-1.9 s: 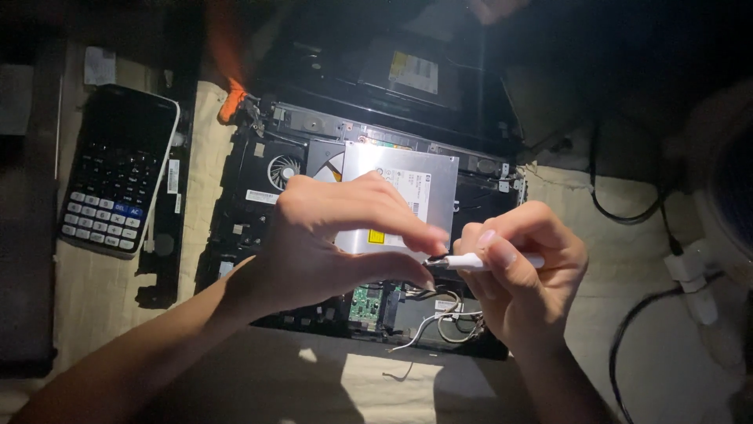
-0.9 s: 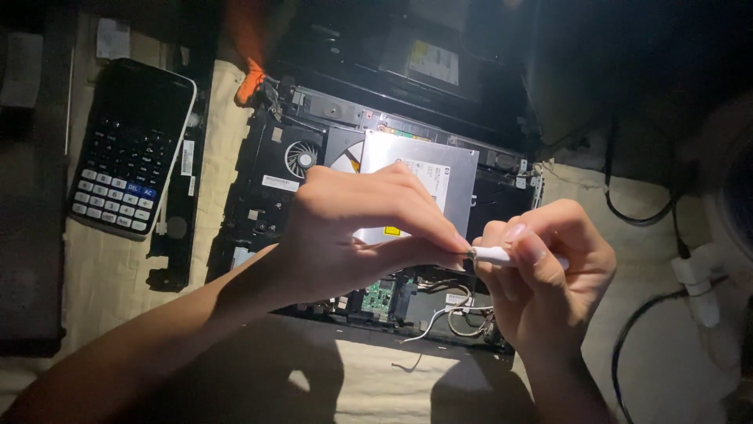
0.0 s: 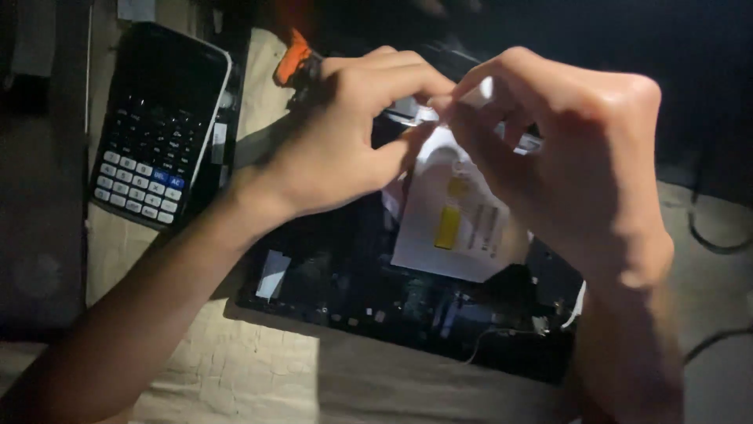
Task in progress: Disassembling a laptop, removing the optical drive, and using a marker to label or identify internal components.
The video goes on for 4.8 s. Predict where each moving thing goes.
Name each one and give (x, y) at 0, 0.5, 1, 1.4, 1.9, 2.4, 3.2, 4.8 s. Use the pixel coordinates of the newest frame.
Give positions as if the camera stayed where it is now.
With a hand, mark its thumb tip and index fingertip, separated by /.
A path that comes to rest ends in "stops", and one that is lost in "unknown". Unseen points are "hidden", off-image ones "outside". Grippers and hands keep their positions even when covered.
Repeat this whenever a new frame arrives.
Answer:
small white screwdriver: (473, 97) (469, 91) (464, 92) (464, 94) (462, 113) hidden hidden hidden
left hand: (434, 132)/(453, 115) (440, 119)/(449, 103) (432, 119)/(448, 104) (433, 120)/(447, 106) (444, 119)/(446, 112) (469, 131)/(464, 115) (451, 113)/(449, 131) (435, 124)/(453, 122)
right hand: (437, 102)/(468, 107) (446, 97)/(461, 99) (434, 95)/(461, 104) (433, 95)/(462, 103) (437, 134)/(503, 143) (433, 104)/(506, 129) (413, 108)/(490, 124) (436, 101)/(448, 112)

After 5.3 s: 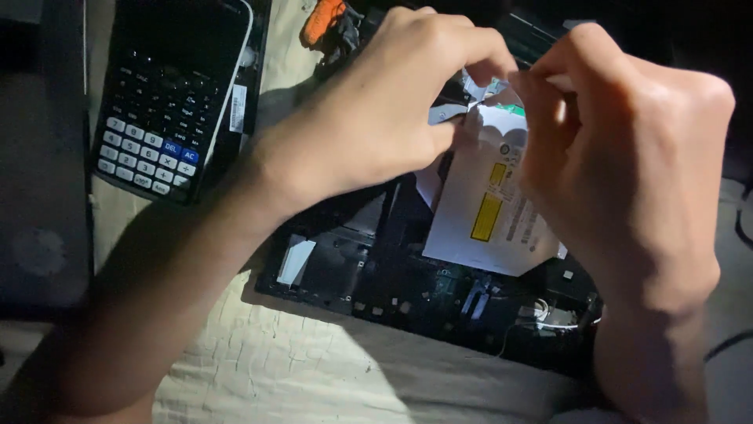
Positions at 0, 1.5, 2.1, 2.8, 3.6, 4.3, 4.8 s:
silver optical drive: (497, 194) (497, 194) (497, 194) (484, 178) (534, 153) (611, 226) (617, 231)
perforated metal cover plate: hidden hidden hidden hidden hidden (575, 325) (589, 283)
left hand: (465, 118)/(503, 95) (459, 165)/(493, 92) (460, 184)/(428, 125) (470, 183)/(434, 116) (548, 204)/(590, 155) (578, 331)/(650, 382) (587, 316)/(651, 382)
right hand: (522, 70)/(553, 101) (527, 114)/(532, 125) outside/(737, 295) (565, 185)/(568, 244) (630, 205)/(589, 236) outside/(732, 203) outside

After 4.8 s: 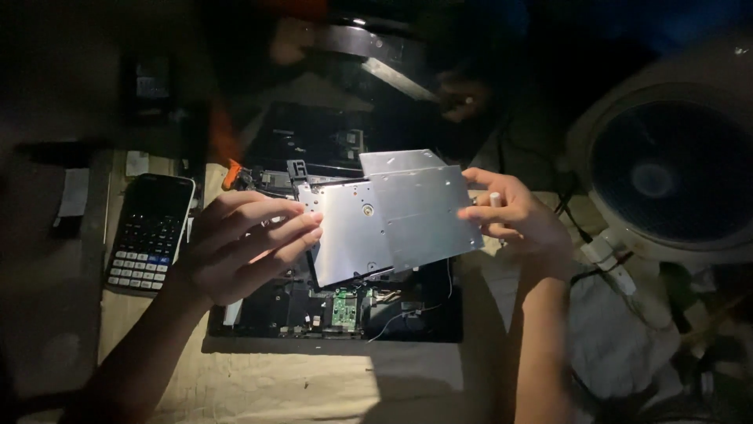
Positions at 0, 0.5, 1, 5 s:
small white screwdriver: (497, 207) (516, 212) (496, 227) hidden
silver optical drive: (394, 219) (410, 217) (394, 230) (386, 232)
left hand: (314, 225)/(317, 227) (313, 230)/(320, 226) (321, 215)/(318, 217) (94, 186)/(115, 192)
right hand: (465, 215)/(448, 180) (487, 222)/(474, 189) (471, 249)/(457, 233) (638, 366)/(602, 353)

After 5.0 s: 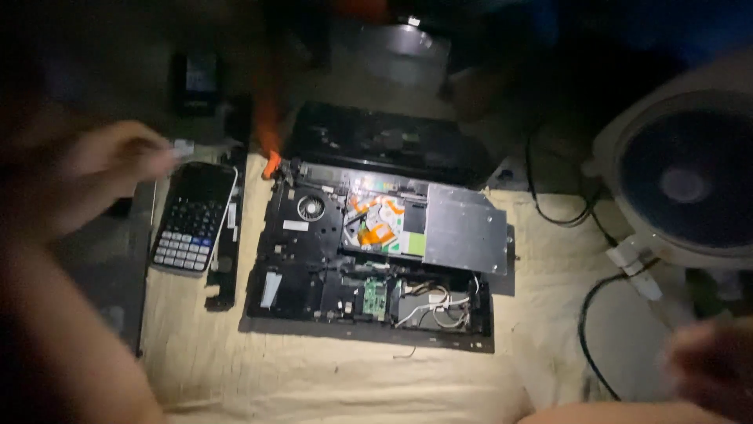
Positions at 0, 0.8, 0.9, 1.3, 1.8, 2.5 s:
small white screwdriver: hidden (477, 224) (454, 194) (389, 168) (423, 155) (408, 164)
left hand: (161, 159)/(175, 167) (284, 157)/(272, 140) (311, 163)/(294, 144) (352, 168)/(345, 171) (360, 179)/(356, 167) (392, 208)/(391, 190)
right hand: (677, 362)/(638, 348) (479, 236)/(469, 214) (452, 206)/(446, 193) (391, 174)/(397, 168) (410, 159)/(418, 161) (407, 168)/(416, 167)

